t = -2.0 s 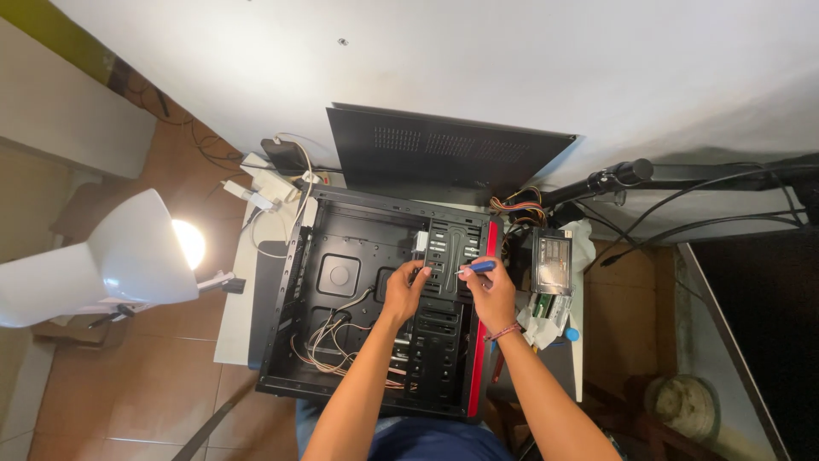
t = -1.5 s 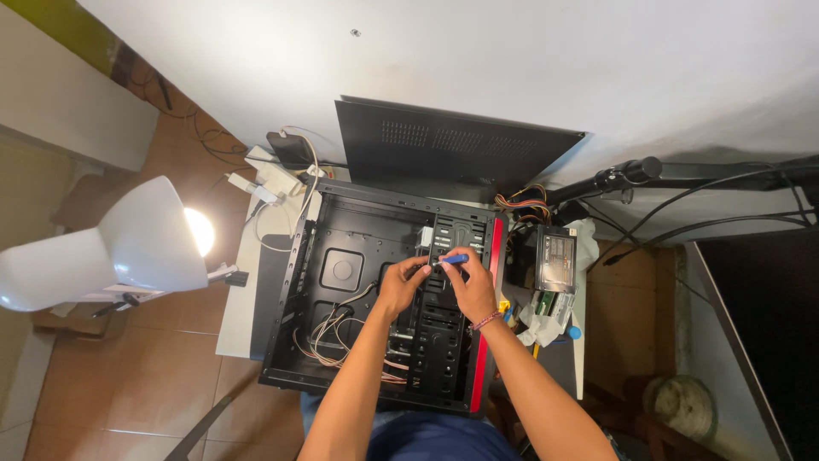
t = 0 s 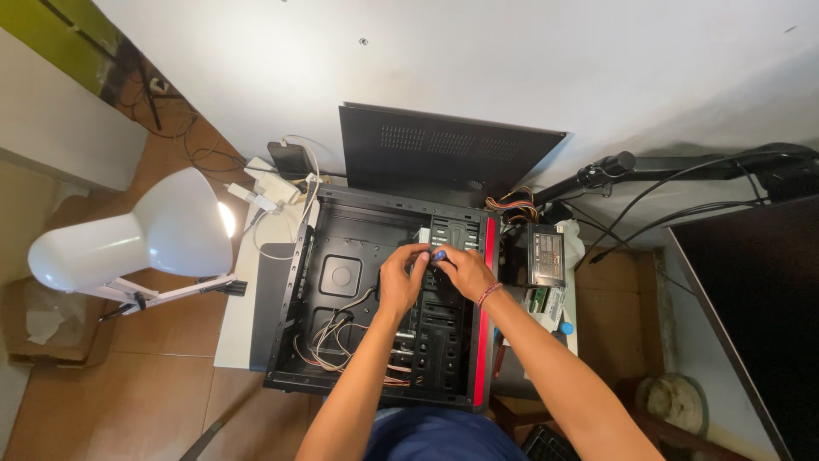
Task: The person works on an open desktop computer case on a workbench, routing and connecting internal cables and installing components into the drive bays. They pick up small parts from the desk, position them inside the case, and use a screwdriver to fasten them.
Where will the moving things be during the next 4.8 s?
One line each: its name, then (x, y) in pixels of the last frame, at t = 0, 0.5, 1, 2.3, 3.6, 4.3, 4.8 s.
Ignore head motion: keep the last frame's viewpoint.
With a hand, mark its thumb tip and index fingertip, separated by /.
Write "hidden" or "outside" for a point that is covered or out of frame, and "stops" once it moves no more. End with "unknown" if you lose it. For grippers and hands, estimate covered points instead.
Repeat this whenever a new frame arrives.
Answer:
left hand: (426, 254)/(426, 245) (449, 258)/(442, 252) (450, 256)/(450, 236) (428, 273)/(432, 263) (433, 268)/(437, 261) stops
right hand: (435, 261)/(435, 253) (443, 264)/(441, 252) (442, 260)/(445, 248) (440, 269)/(447, 272) (442, 261)/(453, 269) (440, 263)/(463, 266) (444, 264)/(448, 265)

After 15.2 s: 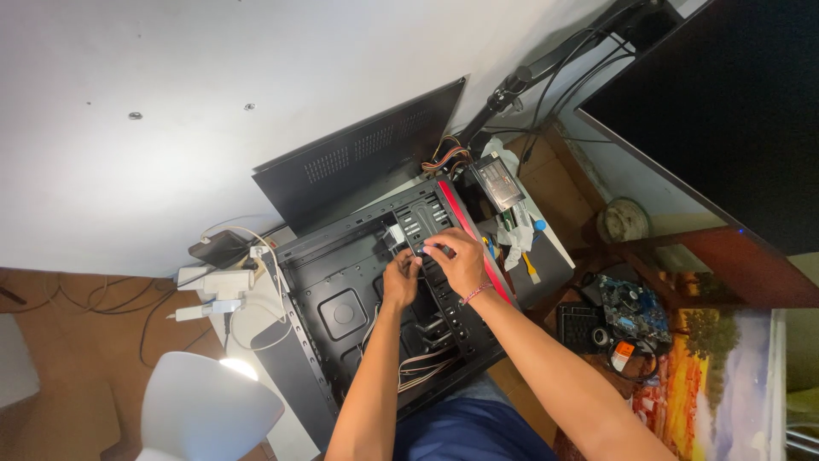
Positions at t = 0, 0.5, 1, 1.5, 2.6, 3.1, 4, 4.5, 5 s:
small blue screwdriver: (426, 251) (426, 248) (441, 243) (428, 245) stops
right hand: (425, 249)/(428, 237) (425, 249)/(428, 241) (428, 242)/(445, 239) (433, 243)/(428, 227) (427, 242)/(425, 232) (427, 242)/(424, 233) (432, 243)/(428, 235) (432, 240)/(422, 232) (429, 243)/(431, 229)

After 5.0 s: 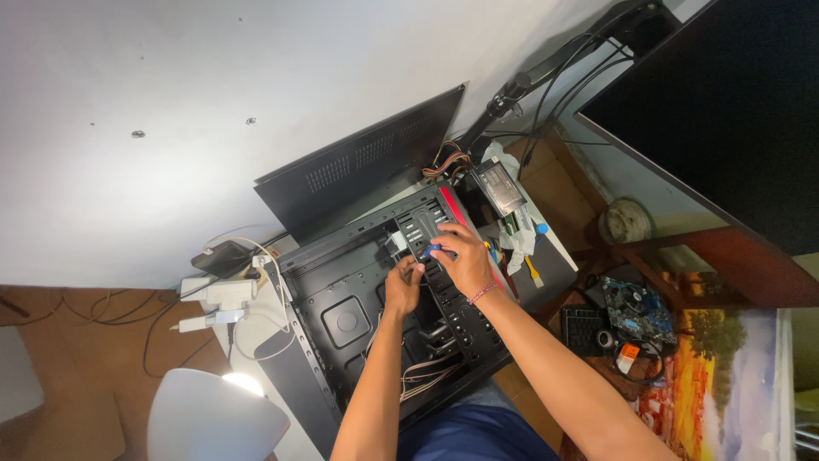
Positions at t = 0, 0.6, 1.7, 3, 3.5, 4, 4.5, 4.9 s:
small blue screwdriver: (431, 250) (431, 250) (427, 254) (428, 252) (430, 250) (434, 247) (454, 248) (469, 249)
right hand: (433, 251)/(435, 237) (431, 248)/(431, 234) (432, 252)/(429, 243) (437, 250)/(432, 242) (430, 253)/(432, 238) (439, 248)/(437, 236) (469, 245)/(472, 234) (483, 247)/(483, 239)

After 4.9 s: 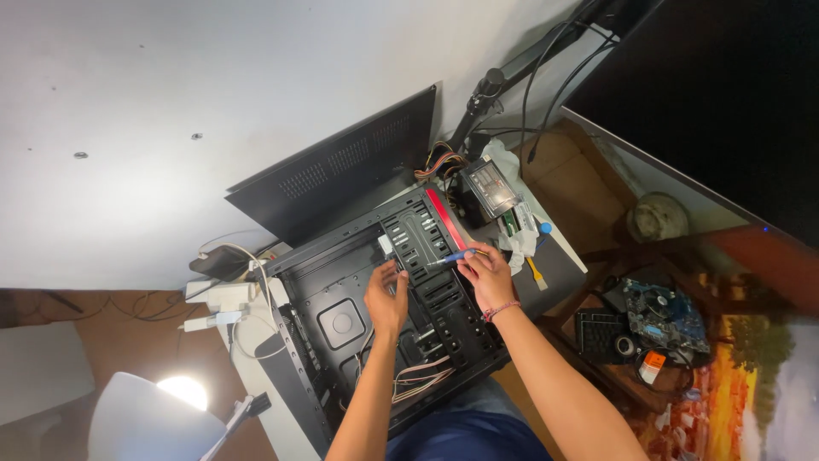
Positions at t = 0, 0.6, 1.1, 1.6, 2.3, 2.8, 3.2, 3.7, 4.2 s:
small blue screwdriver: (452, 257) (495, 263) (528, 252) (555, 243) stops
crumpled white tissue: (520, 245) (520, 245) (549, 231) (586, 205) stops
green RAM stick: (509, 223) (509, 223) (509, 223) (509, 223) (509, 223) (525, 208) (530, 225) (500, 249) (478, 234)
left hand: (404, 273)/(392, 262) (479, 269)/(472, 261) (482, 285)/(476, 280) (481, 274)/(475, 268) (469, 282)/(463, 278) (476, 278)/(468, 270) (482, 276)/(475, 265) (484, 280)/(478, 272) (471, 295)/(465, 287)
right hand: (469, 255)/(469, 246) (508, 259)/(506, 253) (533, 237)/(544, 228) (528, 243)/(525, 238) (524, 222)/(531, 219) (540, 217)/(539, 217) (548, 236)/(547, 234) (523, 254)/(520, 251) (497, 242)/(495, 241)

